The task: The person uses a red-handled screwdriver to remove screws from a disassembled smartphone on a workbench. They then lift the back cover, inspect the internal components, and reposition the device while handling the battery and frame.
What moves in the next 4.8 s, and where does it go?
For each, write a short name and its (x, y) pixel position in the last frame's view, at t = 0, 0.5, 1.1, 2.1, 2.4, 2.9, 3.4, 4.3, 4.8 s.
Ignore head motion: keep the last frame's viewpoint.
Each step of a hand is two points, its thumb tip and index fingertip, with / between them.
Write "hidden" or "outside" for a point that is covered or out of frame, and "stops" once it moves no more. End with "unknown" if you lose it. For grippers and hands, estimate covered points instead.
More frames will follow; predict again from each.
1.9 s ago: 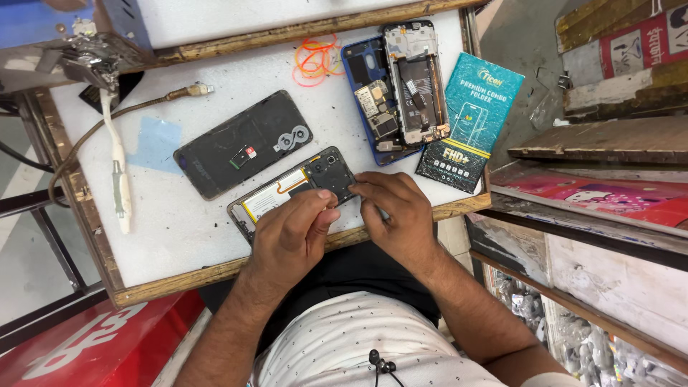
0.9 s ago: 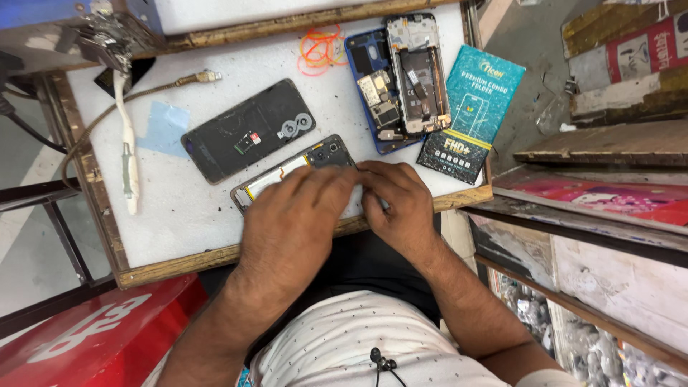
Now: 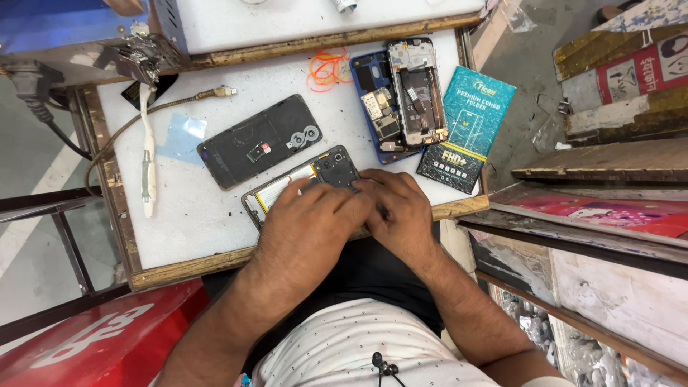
red-handled screwdriver: hidden hidden hidden hidden (269, 197) (201, 211) (204, 213) (228, 217) (230, 217)
left hand: (354, 213)/(363, 190) (358, 213)/(364, 203) (351, 202)/(347, 185) (354, 200)/(343, 182) (287, 194)/(257, 178) (220, 199)/(185, 195) (225, 200)/(191, 194) (239, 213)/(209, 179) (241, 212)/(211, 179)
right hand: (367, 203)/(359, 183) (365, 205)/(357, 186) (351, 177)/(359, 159) (368, 215)/(364, 203) (343, 207)/(343, 197) (351, 213)/(346, 204) (354, 210)/(347, 204) stops

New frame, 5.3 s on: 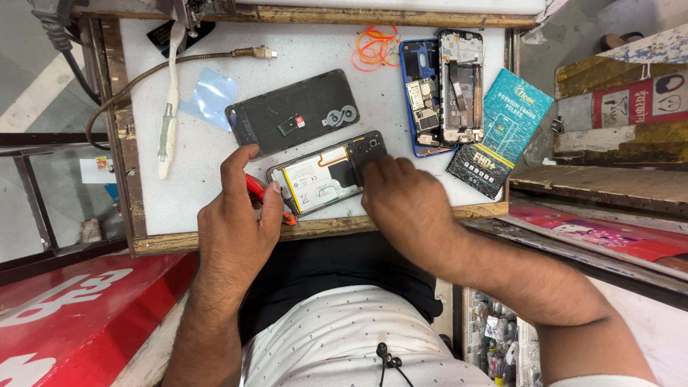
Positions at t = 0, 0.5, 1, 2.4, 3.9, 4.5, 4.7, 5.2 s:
red-handled screwdriver: (259, 191) (256, 188) (323, 176) hidden hidden hidden (356, 165) (222, 174)
opened black smartphone with white battery: (328, 175) (341, 176) (341, 176) (336, 163) (327, 158) (327, 162) (342, 163) (332, 170)
left hand: (273, 187)/(247, 149) (270, 183)/(241, 145) (338, 182)/(315, 139) (406, 195)/(411, 189) (412, 200)/(436, 186) (407, 185)/(411, 162) (380, 169)/(367, 146) (242, 162)/(209, 159)
right hand: (376, 190)/(379, 184) (330, 103)/(320, 95) (412, 190)/(419, 171) (400, 191)/(401, 167) (400, 197)/(405, 178) (399, 190)/(401, 179) (395, 192)/(399, 180) (387, 190)/(392, 181)

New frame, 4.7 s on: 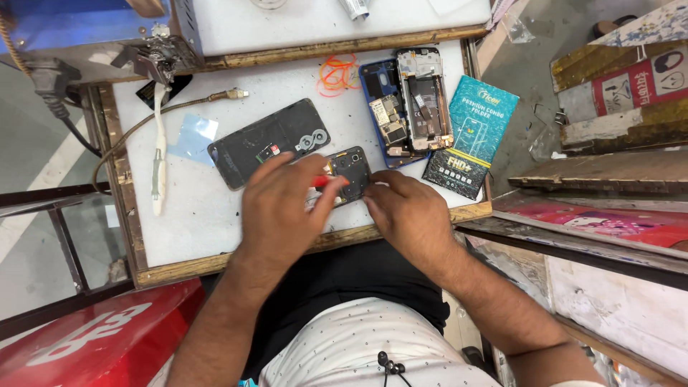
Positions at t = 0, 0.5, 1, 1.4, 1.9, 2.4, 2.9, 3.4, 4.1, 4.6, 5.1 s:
red-handled screwdriver: (319, 182) (208, 202) (201, 206) (202, 211) (191, 208) (310, 191) (374, 183) hidden hidden hidden (291, 183)
left hand: (343, 183)/(326, 163) (224, 190)/(194, 190) (218, 193)/(187, 197) (219, 198)/(190, 201) (207, 202)/(160, 191) (327, 195)/(299, 165) (378, 187)/(377, 166) (396, 202)/(404, 193) (384, 196)/(412, 173) (382, 194)/(409, 169) (307, 182)/(281, 159)
right hand: (369, 203)/(371, 191) (364, 202)/(366, 194) (373, 207)/(365, 194) (367, 205)/(364, 196) (282, 147)/(278, 135) (403, 184)/(388, 176) (389, 191)/(383, 179) (389, 199)/(388, 180) (390, 195)/(389, 183) (388, 195)/(389, 183) (377, 196)/(377, 187)

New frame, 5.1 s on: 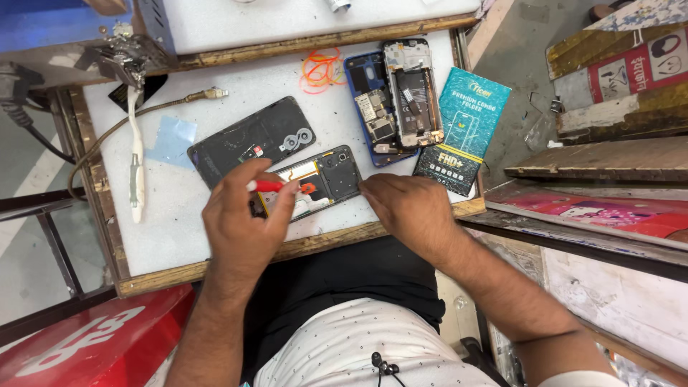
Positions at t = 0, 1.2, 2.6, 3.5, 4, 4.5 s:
red-handled screwdriver: (275, 187) (218, 203) (332, 146) hidden hidden hidden
opened black smartphone with white battery: (306, 186) (291, 197) (316, 184) (306, 184) (304, 190) (308, 189)
left hand: (293, 185)/(264, 163) (237, 194)/(200, 183) (348, 148)/(331, 117) (355, 151)/(376, 123) (357, 154)/(381, 123) (347, 162)/(381, 134)
right hand: (366, 197)/(366, 188) (328, 178)/(337, 171) (366, 185)/(367, 164) (366, 184)/(367, 171) (369, 185)/(368, 173) (373, 183)/(371, 173)

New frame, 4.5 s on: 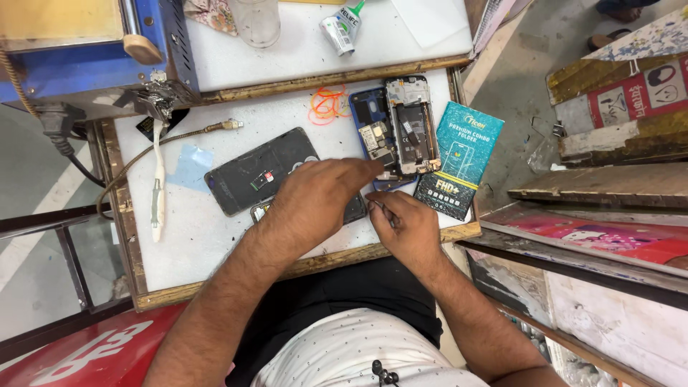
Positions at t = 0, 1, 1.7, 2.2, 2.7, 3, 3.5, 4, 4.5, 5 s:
red-handled screwdriver: hidden (248, 215) (251, 211) (249, 213) (245, 211) (258, 208) (318, 190) hidden hidden hidden
left hand: (348, 187)/(379, 162) (264, 206)/(230, 191) (265, 203)/(235, 190) (266, 206)/(236, 194) (259, 204)/(227, 193) (273, 202)/(241, 184) (332, 188)/(313, 163) (353, 189)/(362, 166) (356, 187)/(357, 158) (351, 185)/(348, 158)
right hand: (372, 205)/(370, 195) (369, 204)/(367, 194) (350, 186)/(350, 178) (347, 182)/(352, 175) (285, 167)/(287, 158) (362, 165)/(351, 161) (376, 216)/(372, 206) (374, 214)/(369, 205) (372, 215)/(367, 204) (377, 209)/(376, 199)

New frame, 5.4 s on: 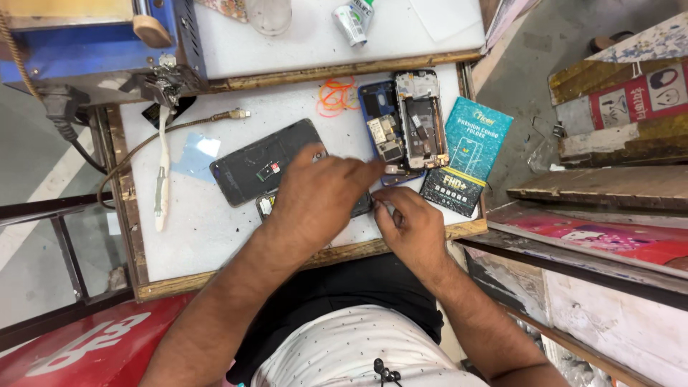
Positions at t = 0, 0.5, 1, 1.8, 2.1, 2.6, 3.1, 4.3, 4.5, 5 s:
red-handled screwdriver: hidden (333, 172) (237, 219) (236, 228) (244, 226) (240, 228) (233, 221) hidden hidden hidden
opened black smartphone with white battery: (316, 204) (323, 206) (307, 209) (304, 211) (306, 209) (305, 211) (302, 210) (312, 207) stops
left hand: (360, 182)/(381, 159) (357, 174)/(336, 154) (260, 210)/(223, 201) (258, 219)/(224, 211) (266, 219)/(233, 211) (262, 220)/(229, 212) (250, 217)/(216, 204) (361, 194)/(387, 165) (366, 186)/(383, 158) (369, 178)/(374, 160)
right hand: (378, 205)/(378, 195) (366, 193)/(361, 179) (362, 196)/(356, 186) (359, 198)/(350, 188) (358, 193)/(351, 183) (354, 190)/(347, 179) (312, 146)/(304, 135) (380, 217)/(373, 210) stops

